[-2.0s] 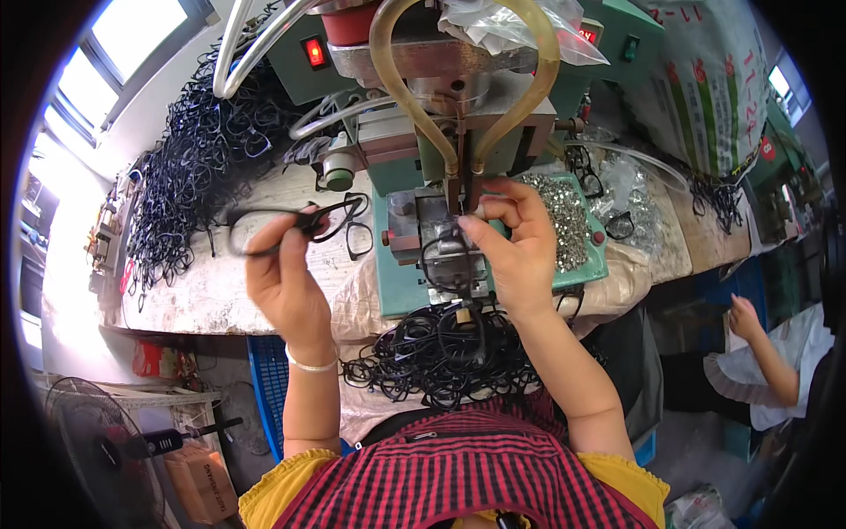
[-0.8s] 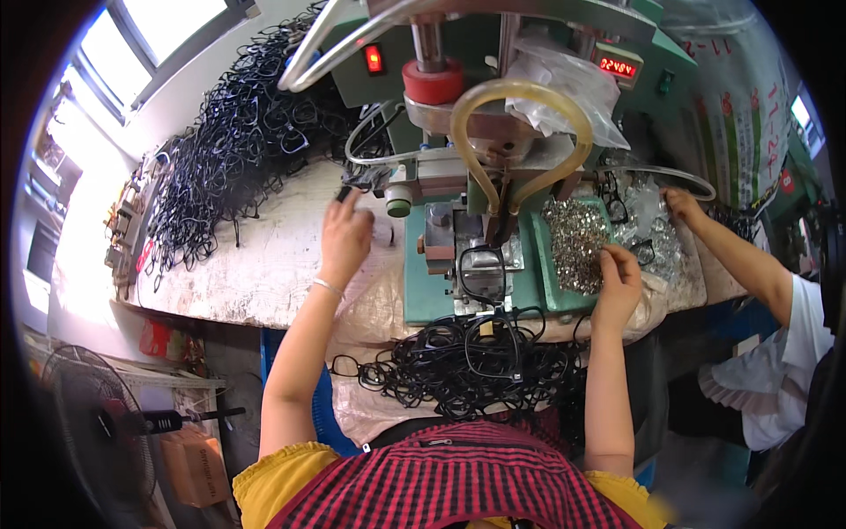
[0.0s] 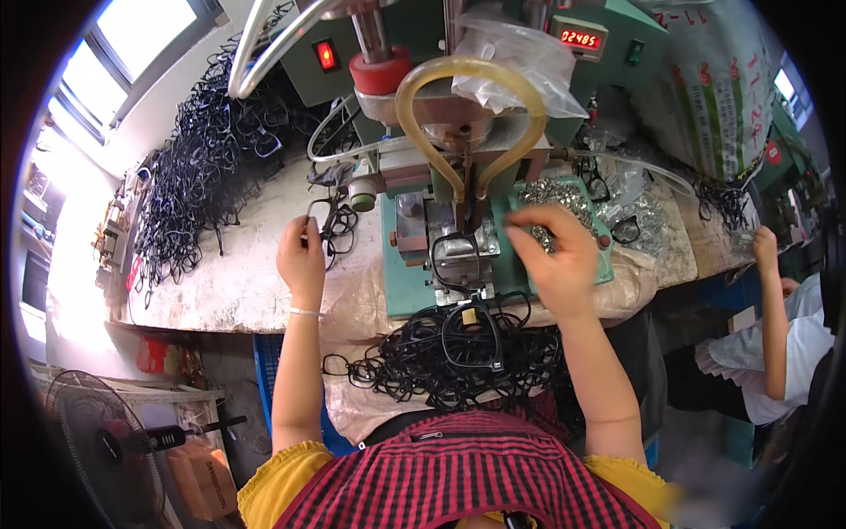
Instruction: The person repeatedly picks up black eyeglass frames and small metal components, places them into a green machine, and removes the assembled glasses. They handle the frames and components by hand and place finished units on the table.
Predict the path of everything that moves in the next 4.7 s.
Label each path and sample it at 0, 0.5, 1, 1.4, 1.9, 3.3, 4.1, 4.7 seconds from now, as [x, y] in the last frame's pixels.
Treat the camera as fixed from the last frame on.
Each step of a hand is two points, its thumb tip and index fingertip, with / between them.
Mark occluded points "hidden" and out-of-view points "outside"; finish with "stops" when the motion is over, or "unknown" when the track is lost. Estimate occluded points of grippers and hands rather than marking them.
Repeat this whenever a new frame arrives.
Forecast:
black eyeglass frame: [317, 222] [296, 253] [472, 295] [468, 299] [468, 299] hidden hidden hidden
black eyeglass frame: hidden hidden [332, 244] [332, 244] [322, 244] [467, 289] [473, 300] [473, 300]
black eyeglass frame: hidden hidden hidden hidden hidden [320, 297] [322, 297] [292, 250]
left hand: [314, 222]/[312, 224] [305, 257]/[312, 229] [466, 314]/[483, 303] [412, 332]/[417, 319] [316, 249]/[309, 249] [499, 348]/[487, 346] [316, 323]/[308, 318] [300, 257]/[294, 269]
right hand: [514, 235]/[516, 223] [473, 223]/[486, 188] [563, 240]/[567, 233] [572, 222]/[575, 215] [558, 226]/[561, 218] [558, 240]/[561, 227] [576, 213]/[576, 206] [587, 270]/[588, 261]

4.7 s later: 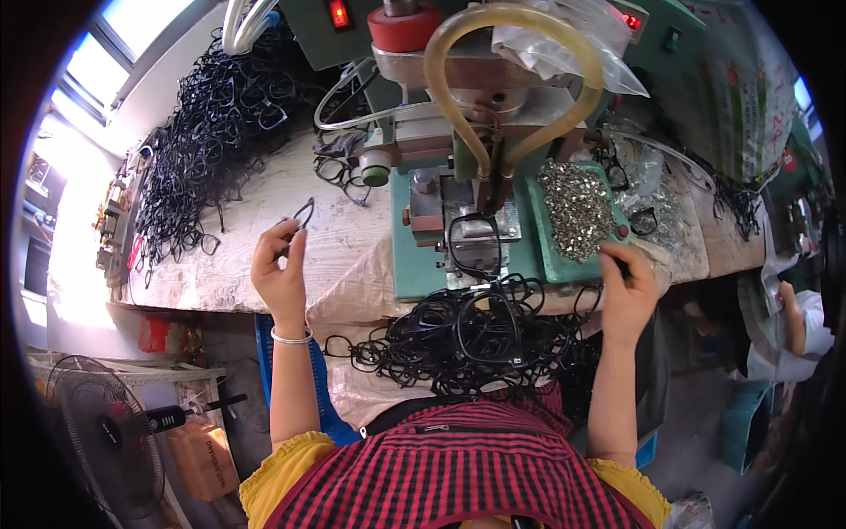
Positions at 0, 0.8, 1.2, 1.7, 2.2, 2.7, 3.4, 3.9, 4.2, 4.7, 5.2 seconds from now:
black eyeglass frame: [293, 227] [403, 223] [449, 272] [412, 271] [412, 271] hidden hidden hidden hidden hidden hidden
black eyeglass frame: [346, 183] [346, 183] [346, 183] [329, 177] [323, 175] [320, 216] [399, 194] [473, 273] [481, 285] stops
black eyeglass frame: hidden hidden hidden hidden hidden hidden [353, 176] [353, 176] [353, 176] [342, 212] [328, 198]
left hand: [301, 234]/[294, 248] [456, 265]/[414, 279] [523, 326]/[494, 332] [319, 225]/[319, 202] [334, 177]/[327, 187] [301, 198]/[305, 194] [394, 234]/[399, 225] [466, 293]/[469, 281] [326, 223]/[318, 203] [342, 221]/[342, 217] [331, 202]/[334, 203]
right hand: [603, 259]/[605, 249] [520, 217]/[528, 191] [568, 214]/[573, 210] [569, 208]/[571, 204] [585, 203]/[587, 195] [533, 210]/[538, 196] [506, 230]/[518, 185] [541, 222]/[545, 215] [568, 201]/[569, 193] [601, 241]/[604, 231] [522, 206]/[529, 189]

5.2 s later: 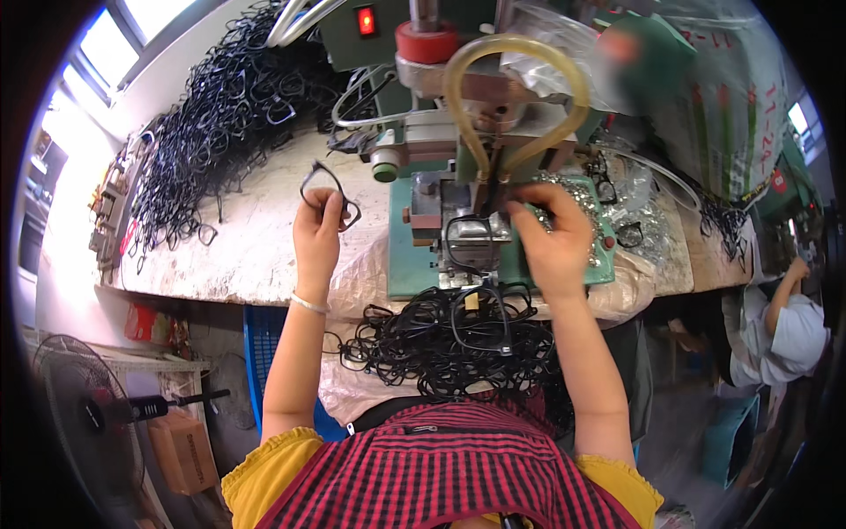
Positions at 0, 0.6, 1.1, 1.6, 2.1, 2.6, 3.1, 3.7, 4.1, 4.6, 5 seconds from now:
black eyeglass frame: [330, 196] [330, 143] [343, 131] [477, 279] [478, 292] [478, 292] [478, 292] hidden hidden hidden hidden
black eyeglass frame: hidden hidden hidden hidden [172, 238] [226, 220] [279, 196] [345, 145] [482, 279] [479, 288] [477, 285]
left hand: [334, 200]/[336, 201] [353, 161]/[343, 145] [368, 155]/[360, 135] [478, 302]/[490, 287] [345, 227]/[340, 212] [221, 227]/[225, 218] [297, 200]/[300, 199] [367, 177]/[373, 165] [479, 298]/[494, 287] [454, 312]/[460, 292] [286, 170]/[289, 166]
right hand: [515, 215]/[523, 200] [482, 207]/[505, 166] [490, 209]/[511, 169] [577, 225]/[584, 221] [607, 205]/[608, 201] [608, 227]/[612, 223] [563, 229]/[562, 218] [486, 214]/[510, 171] [561, 231]/[567, 221] [577, 215]/[580, 208] [587, 210]/[586, 202]

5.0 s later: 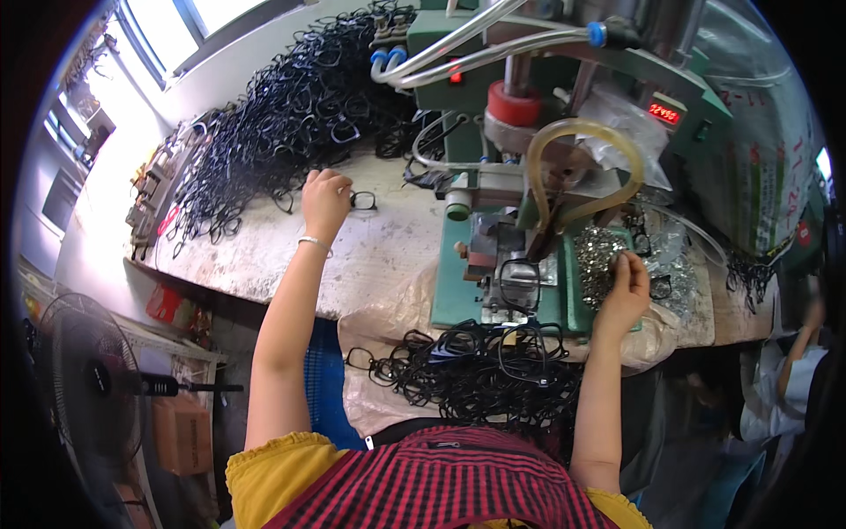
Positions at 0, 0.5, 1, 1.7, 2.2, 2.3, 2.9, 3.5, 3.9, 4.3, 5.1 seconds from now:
black eyeglass frame: [330, 196] [349, 212] [353, 202] [527, 319] [519, 326] [519, 326] [519, 326] [519, 326] hidden hidden hidden
black eyeglass frame: [357, 201] [357, 201] [357, 201] [357, 201] [357, 201] [357, 201] [376, 237] [398, 253] [527, 319] [517, 307] [521, 320]
black eyeglass frame: hidden hidden hidden [344, 206] [344, 206] [344, 206] [344, 206] [344, 206] [344, 206] [344, 206] [325, 179]
pile of black eyeglass frames: [476, 377] [476, 377] [476, 377] [476, 377] [490, 382] [499, 384] [490, 382] stops
left hand: [343, 189]/[346, 185] [349, 203]/[349, 200] [344, 204]/[354, 208] [524, 342]/[537, 330] [426, 413]/[437, 361] [457, 431]/[472, 377] [386, 234]/[357, 215] [374, 231]/[375, 228] [499, 334]/[511, 327] [511, 340]/[527, 330] [328, 182]/[319, 170]
right hand: [623, 261]/[623, 253] [624, 315]/[627, 308] [540, 256]/[560, 233] [598, 283]/[605, 275] [615, 273]/[619, 268] [614, 268]/[616, 259] [618, 291]/[621, 284] [541, 258]/[559, 233] [573, 271]/[579, 249] [604, 282]/[607, 276] [622, 296]/[624, 288]

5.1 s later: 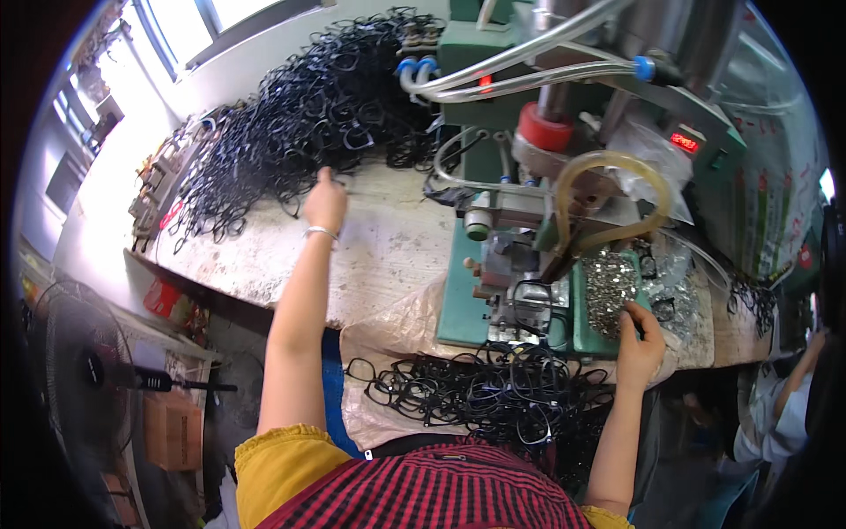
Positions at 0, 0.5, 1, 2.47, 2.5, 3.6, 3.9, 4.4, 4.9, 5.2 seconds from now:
black eyeglass frame: [330, 185] [328, 187] [482, 214] [534, 344] [534, 344] [534, 344] [534, 344] hidden hidden hidden
black eyeglass frame: hidden hidden hidden [339, 261] [339, 261] [399, 257] [391, 272] [517, 358] [540, 359] [536, 334]
left hand: [333, 189]/[324, 176] [326, 184]/[317, 183] [468, 243]/[470, 227] [459, 340]/[472, 317] [427, 322]/[436, 299] [399, 250]/[407, 237] [369, 247]/[405, 269] [530, 331]/[536, 359] [538, 326]/[544, 356] [379, 234]/[375, 228]
right hand: [624, 315]/[627, 307] [583, 294]/[586, 284] [542, 276]/[563, 248] [592, 289]/[595, 285] [589, 290]/[592, 285] [567, 280]/[579, 258] [552, 276]/[571, 249] [593, 296]/[601, 278] [614, 297]/[620, 297] [626, 297]/[628, 289]

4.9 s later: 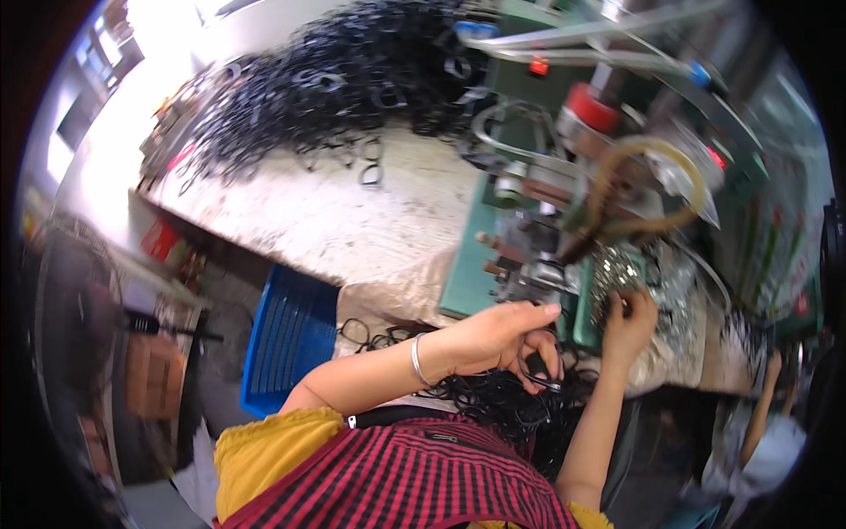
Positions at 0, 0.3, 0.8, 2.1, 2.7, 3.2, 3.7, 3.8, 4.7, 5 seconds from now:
black eyeglass frame: [542, 344] [541, 318] [541, 318] hidden hidden hidden hidden hidden hidden hidden
black eyeglass frame: [371, 161] [363, 166] [391, 214] [550, 306] [540, 319] [540, 319] [540, 319] [540, 319] hidden hidden
pile of black eyeglass frames: [496, 394] [496, 394] [496, 394] [496, 394] [482, 379] [551, 415] [587, 434] stops
small bunch of black eyeglass frames: hidden hidden hidden hidden hidden [491, 373] [529, 396] [526, 391] [511, 385] [495, 371]
left hand: [545, 310]/[546, 341] [395, 196]/[392, 190] [388, 222]/[384, 220] [568, 377]/[541, 361] [400, 345]/[392, 320] [541, 451]/[548, 406] [496, 411]/[506, 403] [475, 344]/[483, 341] [449, 391]/[466, 345] [456, 372]/[462, 338]
right hand: [617, 298]/[623, 299] [629, 300]/[632, 292] [637, 343]/[641, 337] [605, 296]/[614, 287] [628, 296]/[629, 289] [620, 287]/[622, 278] [595, 265]/[603, 252] [580, 249]/[595, 235] [545, 398]/[557, 371] [500, 389]/[517, 352]

